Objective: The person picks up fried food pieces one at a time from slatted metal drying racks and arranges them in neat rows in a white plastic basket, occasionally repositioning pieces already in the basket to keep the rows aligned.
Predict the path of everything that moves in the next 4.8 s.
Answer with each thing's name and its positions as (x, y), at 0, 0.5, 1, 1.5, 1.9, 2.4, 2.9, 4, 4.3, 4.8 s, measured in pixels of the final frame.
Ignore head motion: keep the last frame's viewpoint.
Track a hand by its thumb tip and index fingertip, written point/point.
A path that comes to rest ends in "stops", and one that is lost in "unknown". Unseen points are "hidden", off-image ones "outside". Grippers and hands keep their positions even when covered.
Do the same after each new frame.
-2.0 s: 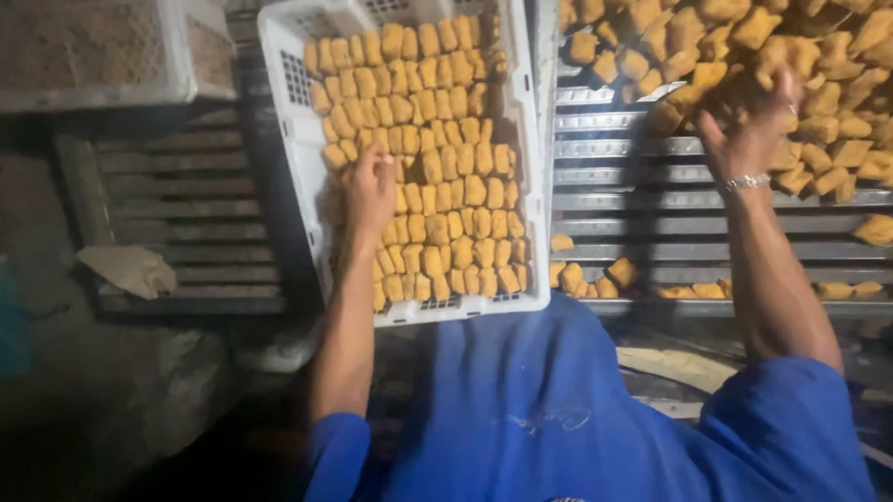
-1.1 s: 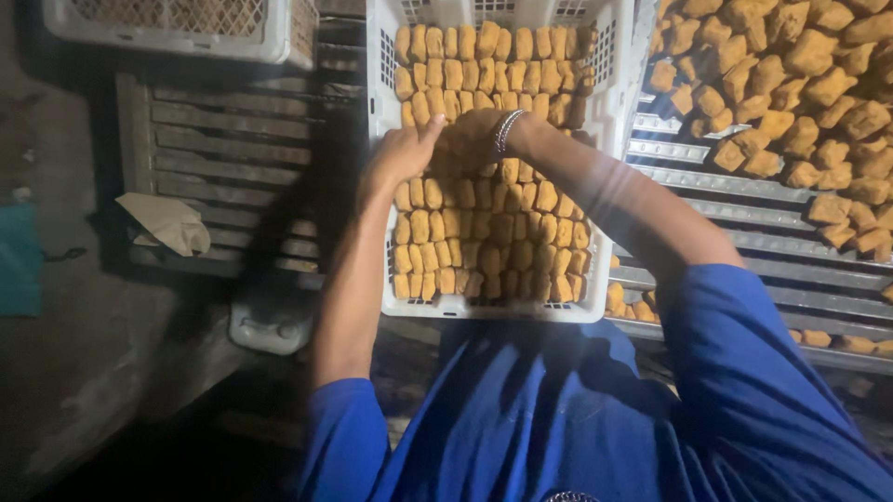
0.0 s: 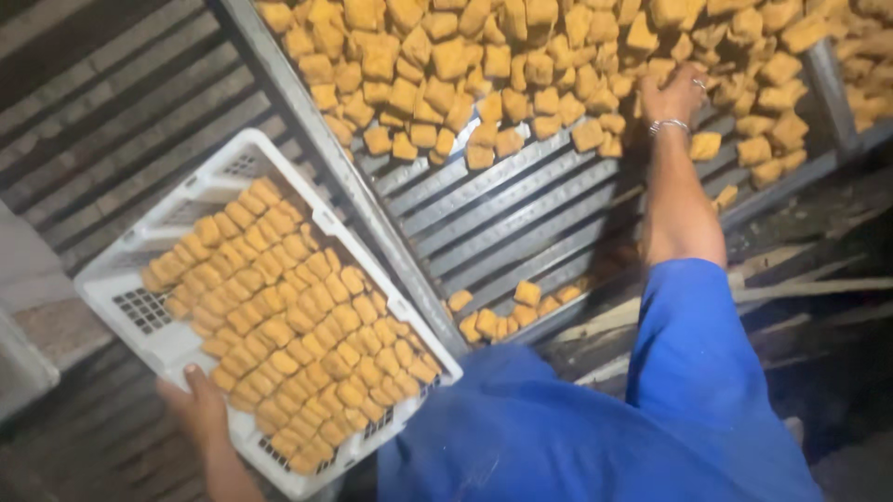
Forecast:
second bunch of fried tofu cubes: hidden hidden hidden hidden (579, 226) (582, 219) (552, 210) (555, 206) (569, 199) (514, 191)
left hand: (194, 367)/(163, 366) (187, 374)/(160, 374) (186, 377)/(167, 380) (184, 371)/(171, 370) (177, 361)/(167, 359) (183, 354)/(174, 352) (185, 355)/(174, 348) (191, 357)/(182, 351) stops
right hand: (641, 67)/(680, 55) (555, 179)/(571, 149) unknown

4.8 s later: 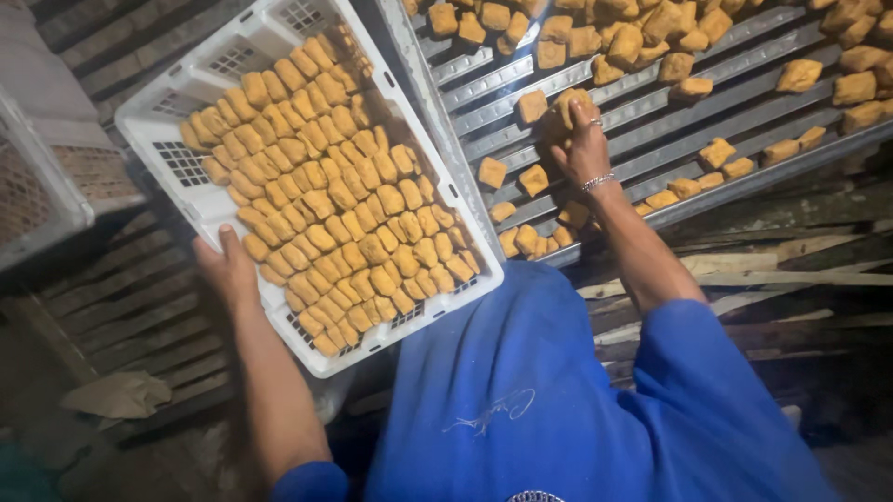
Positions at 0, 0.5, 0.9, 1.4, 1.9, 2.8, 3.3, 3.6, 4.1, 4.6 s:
second bunch of fried tofu cubes: (573, 109) (598, 82) (333, 96) (357, 114) (348, 127) hidden hidden hidden hidden hidden
third bunch of fried tofu cubes: hidden hidden hidden hidden hidden (529, 173) (522, 116) (541, 89) (647, 37) outside
left hand: (224, 229)/(216, 224) (236, 227)/(221, 224) (266, 175)/(255, 164) (324, 132)/(333, 152) (333, 161)/(316, 151) (323, 163)/(309, 154) (322, 166)/(309, 157) stops
right hand: (551, 144)/(577, 94) (570, 114)/(638, 51) (374, 135)/(327, 103) (381, 143)/(361, 134) (428, 77)/(401, 54) (523, 189)/(532, 165) (512, 151)/(521, 124) (526, 116)/(544, 77) (614, 48)/(681, 17) outside

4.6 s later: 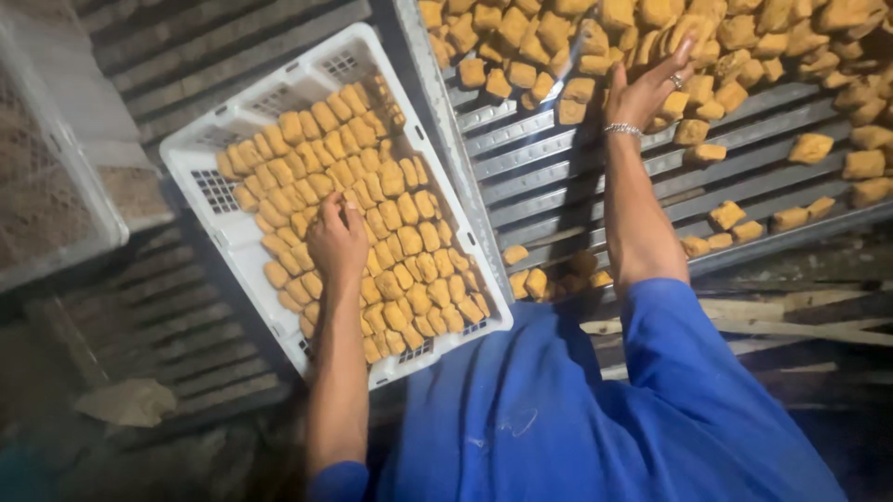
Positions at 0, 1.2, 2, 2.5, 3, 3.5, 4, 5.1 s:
third bunch of fried tofu cubes: (659, 45) (311, 196) (290, 216) hidden hidden hidden hidden hidden
fourth bunch of fried tofu cubes: hidden hidden hidden hidden hidden hidden (653, 165) (569, 196)
left hand: (350, 204)/(338, 194) (271, 170)/(286, 187) (282, 232)/(278, 222) (305, 209)/(292, 210) (238, 244)/(232, 245) (263, 216)/(240, 201) (326, 174)/(320, 183) (331, 182)/(326, 185)
right hand: (621, 55)/(706, 21) (348, 220)/(312, 214) (286, 229)/(291, 224) (600, 57)/(606, 40) (673, 86)/(700, 65) (620, 192)/(629, 175) (640, 165)/(660, 158) (541, 221)/(570, 197)

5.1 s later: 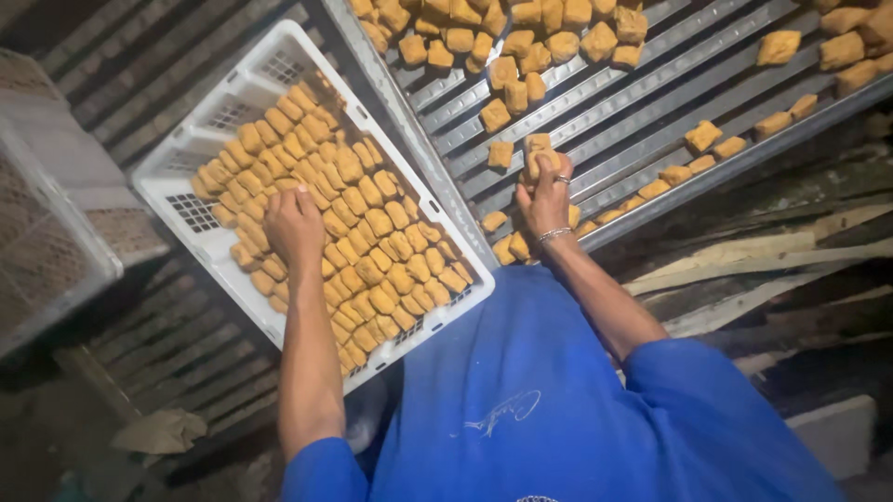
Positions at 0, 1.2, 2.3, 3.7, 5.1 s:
fourth bunch of fried tofu cubes: (540, 155) (527, 109) (321, 131) hidden hidden
left hand: (302, 187)/(300, 191) (310, 186)/(308, 190) (279, 130)/(282, 130) (296, 182)/(279, 164) (299, 183)/(280, 164)
right hand: (519, 186)/(540, 155) (514, 132)/(524, 103) (323, 160)/(312, 143) (506, 119)/(518, 98) (520, 93)/(529, 65)

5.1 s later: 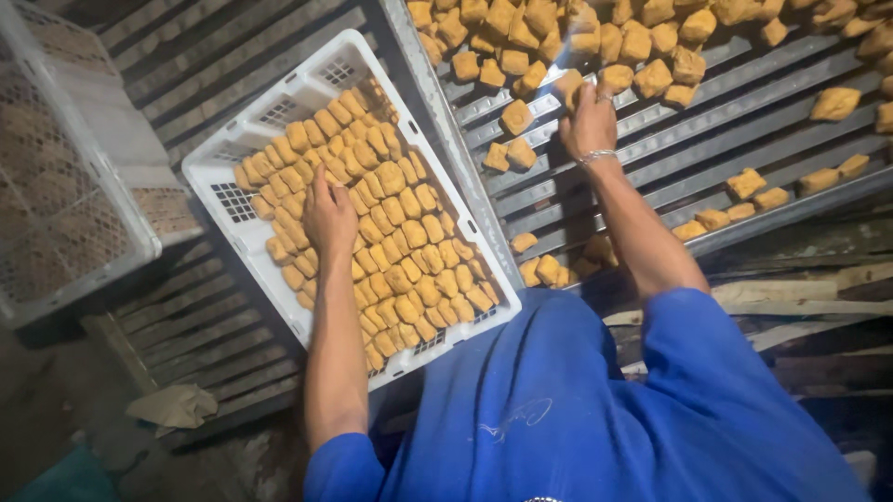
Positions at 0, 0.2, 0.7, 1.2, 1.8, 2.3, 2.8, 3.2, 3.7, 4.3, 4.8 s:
fifth bunch of fried tofu cubes: (603, 84) (604, 125) (572, 84) (521, 78) (533, 140) (497, 147) (348, 67) (303, 181) (299, 189) (310, 158) hidden
left hand: (338, 182)/(322, 162) (338, 182)/(321, 163) (338, 185)/(321, 165) (341, 187)/(323, 165) (341, 183)/(324, 161) (337, 174)/(314, 155) (259, 174)/(253, 164) (268, 166)/(277, 173) (290, 207)/(294, 188) (290, 170)/(294, 165) (342, 174)/(324, 159)
right hand: (565, 117)/(579, 91) (583, 153)/(591, 125) (563, 101)/(562, 69) (508, 118)/(505, 73) (522, 142)/(531, 116) (499, 169)/(484, 135) (368, 137)/(342, 116) (323, 220)/(299, 202) (300, 213)/(310, 200) (304, 175)/(301, 162) (634, 91)/(639, 76)

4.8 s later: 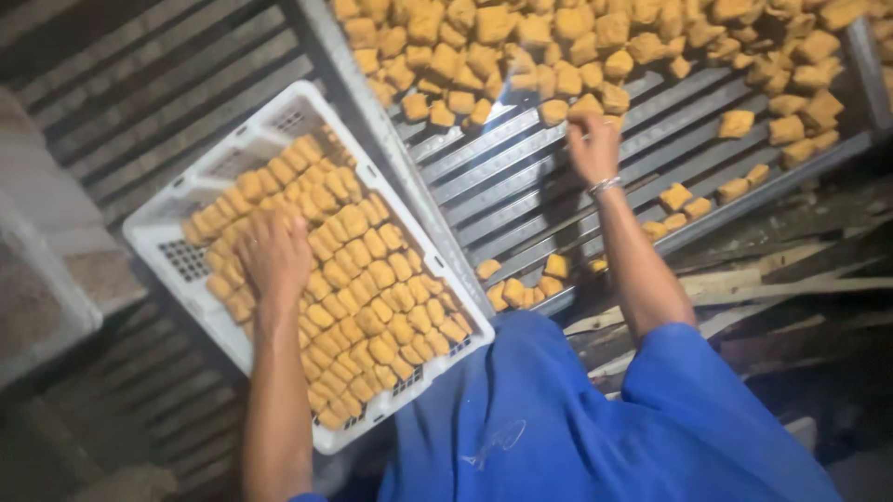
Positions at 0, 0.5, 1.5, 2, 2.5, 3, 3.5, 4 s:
sixth bunch of fried tofu cubes: (586, 110) (631, 103) (592, 107) (590, 80) (582, 109) (578, 93) (587, 109) (571, 67)
left hand: (299, 221)/(278, 207) (179, 293)/(152, 292) (201, 304)/(199, 301) (203, 307)/(199, 306) (203, 308)/(201, 304) (204, 312)/(202, 307) (205, 306)/(201, 302) (214, 298)/(205, 298)
right hand: (570, 123)/(573, 109) (620, 112)/(639, 90) (573, 109)/(605, 94) (560, 95)/(603, 70) (559, 120)/(605, 93) (545, 107)/(599, 81) (558, 111)/(626, 95) (552, 54)/(623, 43)

